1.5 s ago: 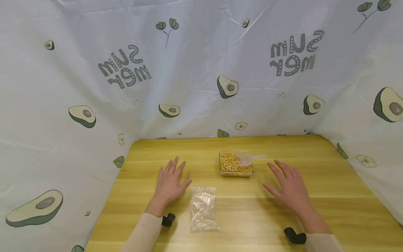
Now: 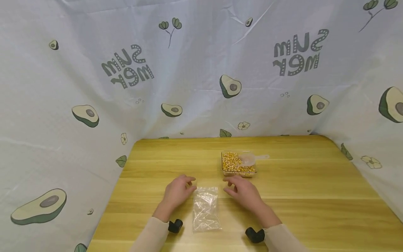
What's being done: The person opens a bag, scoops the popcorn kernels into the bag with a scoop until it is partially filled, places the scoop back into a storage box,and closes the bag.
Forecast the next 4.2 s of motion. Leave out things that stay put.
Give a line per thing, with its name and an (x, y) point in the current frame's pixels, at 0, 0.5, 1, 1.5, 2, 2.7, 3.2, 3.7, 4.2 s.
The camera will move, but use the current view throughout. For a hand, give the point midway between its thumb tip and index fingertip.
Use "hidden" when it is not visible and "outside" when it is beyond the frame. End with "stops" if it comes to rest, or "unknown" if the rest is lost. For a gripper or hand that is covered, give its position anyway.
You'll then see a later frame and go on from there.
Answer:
clear plastic zip bag: (206, 209) (206, 209) (206, 209) (206, 212) (208, 211) (216, 209) (219, 203) (222, 193) (225, 186)
left hand: (203, 185) (203, 190) (204, 192) (203, 192) (207, 188) (220, 184) (222, 179) (227, 181) (231, 181)
right hand: (231, 186) (225, 190) (223, 193) (225, 193) (228, 190) (228, 190) (232, 190) (235, 181) (232, 181)

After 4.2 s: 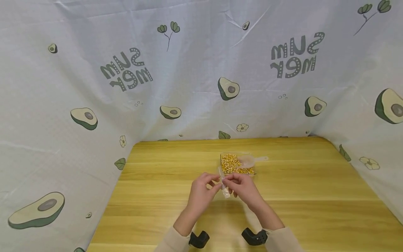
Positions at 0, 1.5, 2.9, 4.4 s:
left hand: (230, 183) (233, 184) (227, 180) (221, 180)

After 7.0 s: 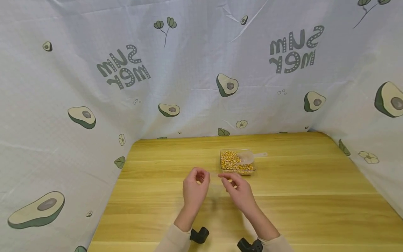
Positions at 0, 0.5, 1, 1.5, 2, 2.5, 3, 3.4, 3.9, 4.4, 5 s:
clear plastic zip bag: (214, 185) (216, 186) (215, 186) (213, 186) (213, 186) (213, 186) (213, 185) (212, 183) (209, 178) stops
left hand: (215, 175) (218, 177) (215, 176) (212, 178) (213, 177) (213, 178) (212, 177) (211, 175) (208, 169) stops
right hand: (228, 178) (229, 176) (227, 178) (226, 178) (225, 178) (226, 178) (226, 178) (234, 176) (260, 173) (266, 166) (263, 161)

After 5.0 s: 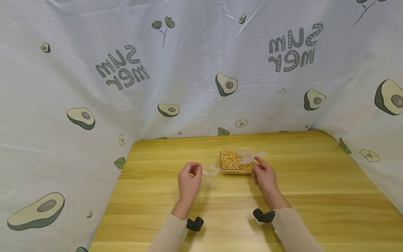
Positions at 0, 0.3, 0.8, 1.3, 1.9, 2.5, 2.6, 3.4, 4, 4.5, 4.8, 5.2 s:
translucent plastic scoop: (249, 157) (249, 158) (252, 165) (253, 172) (254, 173) (254, 172) (254, 172) (252, 174) (250, 172) (250, 171) (249, 170) (241, 165)
clear box of popcorn kernels: (237, 162) (237, 164) (239, 171) (240, 178) stops
right hand: (263, 161) (264, 163) (267, 170) (269, 178) (274, 172) (273, 167) (273, 168) (273, 170) (275, 171) (276, 171) (275, 169) (267, 162)

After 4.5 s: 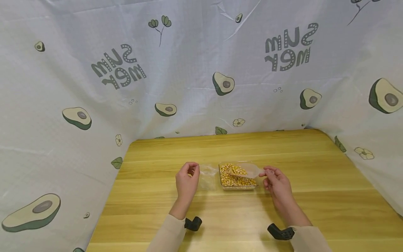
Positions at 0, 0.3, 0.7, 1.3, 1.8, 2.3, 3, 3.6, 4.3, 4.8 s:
translucent plastic scoop: (247, 170) (246, 169) (238, 164) (223, 163) (222, 163) (220, 164) (220, 164) (221, 164) (239, 164) (255, 170)
right hand: (273, 169) (272, 167) (264, 161) (248, 157) (247, 157) (244, 157) (243, 156) (246, 158) (268, 162) (281, 167)

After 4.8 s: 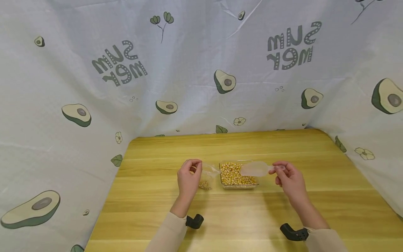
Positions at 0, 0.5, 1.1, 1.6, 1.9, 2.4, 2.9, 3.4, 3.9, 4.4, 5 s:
translucent plastic scoop: (256, 169) (255, 170) (253, 171) (249, 172) (248, 172) (247, 173) (247, 172) (249, 171) (250, 169) (246, 167) (231, 166)
right hand: (282, 167) (281, 166) (276, 167) (270, 169) (269, 170) (267, 170) (269, 171) (274, 170) (275, 169) (274, 166) (258, 163)

